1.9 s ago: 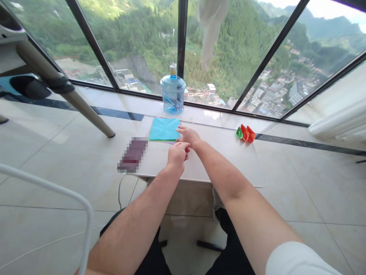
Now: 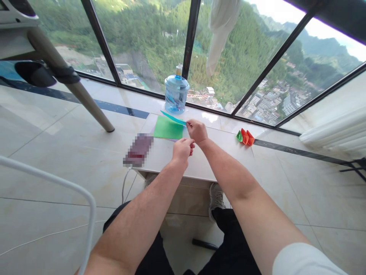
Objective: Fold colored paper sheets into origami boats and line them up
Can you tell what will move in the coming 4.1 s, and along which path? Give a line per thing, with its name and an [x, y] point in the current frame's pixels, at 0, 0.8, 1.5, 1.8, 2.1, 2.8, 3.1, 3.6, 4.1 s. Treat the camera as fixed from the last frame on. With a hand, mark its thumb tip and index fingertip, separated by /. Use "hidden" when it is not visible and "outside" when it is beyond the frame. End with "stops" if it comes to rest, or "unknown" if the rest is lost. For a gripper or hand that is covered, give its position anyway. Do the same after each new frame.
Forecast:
blue paper sheet: [174, 119] [217, 152] [211, 153] [210, 151] [211, 148] [212, 150] stops
left hand: [194, 141]/[192, 143] [210, 150]/[202, 149] [206, 151]/[201, 148] [205, 150]/[200, 146] [202, 149]/[198, 145] [196, 148]/[197, 144] [205, 144]/[200, 148] [207, 148]/[200, 151] [206, 147]/[199, 151]
right hand: [187, 124]/[185, 125] [230, 153]/[228, 153] [222, 154]/[224, 158] [222, 155]/[219, 156] [225, 153]/[222, 154] [222, 154]/[220, 147] [223, 152]/[221, 151] [225, 150]/[224, 151] [224, 151]/[225, 150]

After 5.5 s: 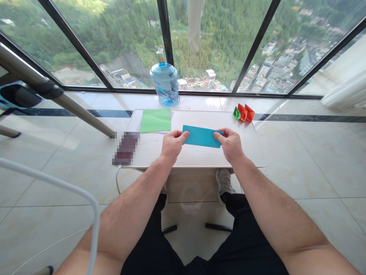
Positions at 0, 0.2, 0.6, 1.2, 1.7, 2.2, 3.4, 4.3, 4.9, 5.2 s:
blue paper sheet: [202, 137] [202, 136] [202, 137] [209, 162] [203, 151] [201, 152] [208, 141] [210, 133] [201, 139] [201, 143]
left hand: [191, 131]/[185, 139] [191, 131]/[185, 139] [190, 132]/[184, 139] [203, 148]/[195, 150] [198, 132]/[194, 135] [196, 129]/[192, 134] [206, 139]/[200, 144] [195, 141]/[193, 143] [195, 137]/[194, 140] [199, 139]/[197, 142]
right hand: [212, 132]/[215, 133] [212, 132]/[215, 133] [212, 133]/[215, 133] [200, 143]/[204, 146] [206, 130]/[208, 136] [205, 131]/[208, 137] [218, 120]/[220, 130] [226, 119]/[227, 126] [202, 136]/[201, 128] [201, 137]/[201, 141]

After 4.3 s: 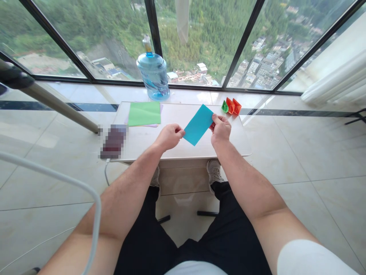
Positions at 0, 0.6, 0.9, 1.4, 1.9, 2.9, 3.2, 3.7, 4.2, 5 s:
blue paper sheet: [198, 125] [190, 131] [190, 135] [183, 131] [190, 138] [191, 144] stops
left hand: [184, 133]/[182, 136] [184, 129]/[183, 133] [188, 131]/[187, 135] [176, 127]/[177, 130] [187, 131]/[187, 133] [186, 144]/[188, 139] stops
right hand: [213, 112]/[215, 119] [191, 128]/[190, 121] [190, 130]/[190, 134] [205, 122]/[206, 126] [191, 131]/[190, 133] [193, 136]/[195, 135] [196, 136]/[195, 132] [194, 138]/[191, 137] [195, 144]/[188, 141] [194, 144]/[190, 145]

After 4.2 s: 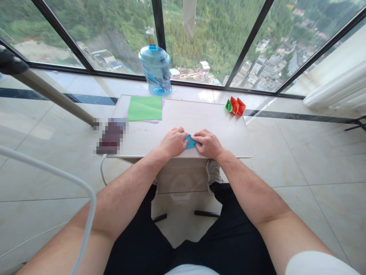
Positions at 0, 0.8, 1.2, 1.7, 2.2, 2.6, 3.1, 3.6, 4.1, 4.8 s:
left hand: [187, 141]/[190, 136] [188, 141]/[189, 137] [187, 141]/[189, 137] [187, 141]/[190, 135] [189, 141]/[190, 139] [189, 143]/[192, 140] [192, 144]/[191, 142] [196, 147]/[194, 139] [199, 147]/[195, 140] [195, 146]/[195, 139]
right hand: [196, 143]/[190, 140] [196, 143]/[191, 144] [195, 144]/[191, 144] [195, 144]/[191, 145] [195, 144]/[191, 144] [195, 144]/[191, 144] [195, 144]/[191, 144] [197, 140]/[194, 138] [197, 137]/[193, 134] [199, 136]/[194, 132]

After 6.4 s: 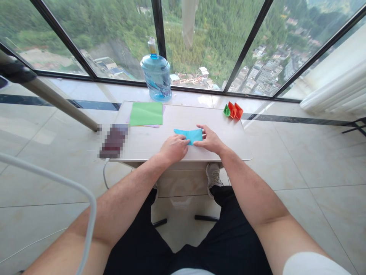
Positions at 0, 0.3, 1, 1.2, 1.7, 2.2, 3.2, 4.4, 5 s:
right hand: [194, 144]/[196, 126] [205, 144]/[195, 139] [199, 137]/[197, 138] [197, 135]/[197, 137] [195, 135]/[195, 136] [195, 135]/[195, 136] [195, 135]/[195, 136] [195, 138]/[197, 133] [200, 135]/[203, 131]

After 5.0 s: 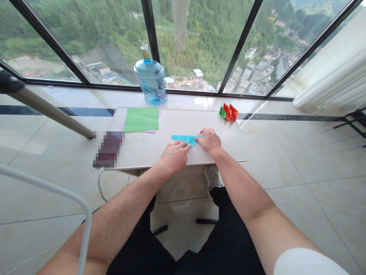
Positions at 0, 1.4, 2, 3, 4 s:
left hand: [185, 154]/[191, 146] [183, 152]/[191, 149] [183, 158]/[191, 151] [182, 146]/[183, 138] [180, 143]/[182, 142]
right hand: [196, 138]/[200, 134] [190, 152]/[194, 141] [194, 140]/[196, 139] [191, 143]/[190, 138] [190, 142]/[187, 141]

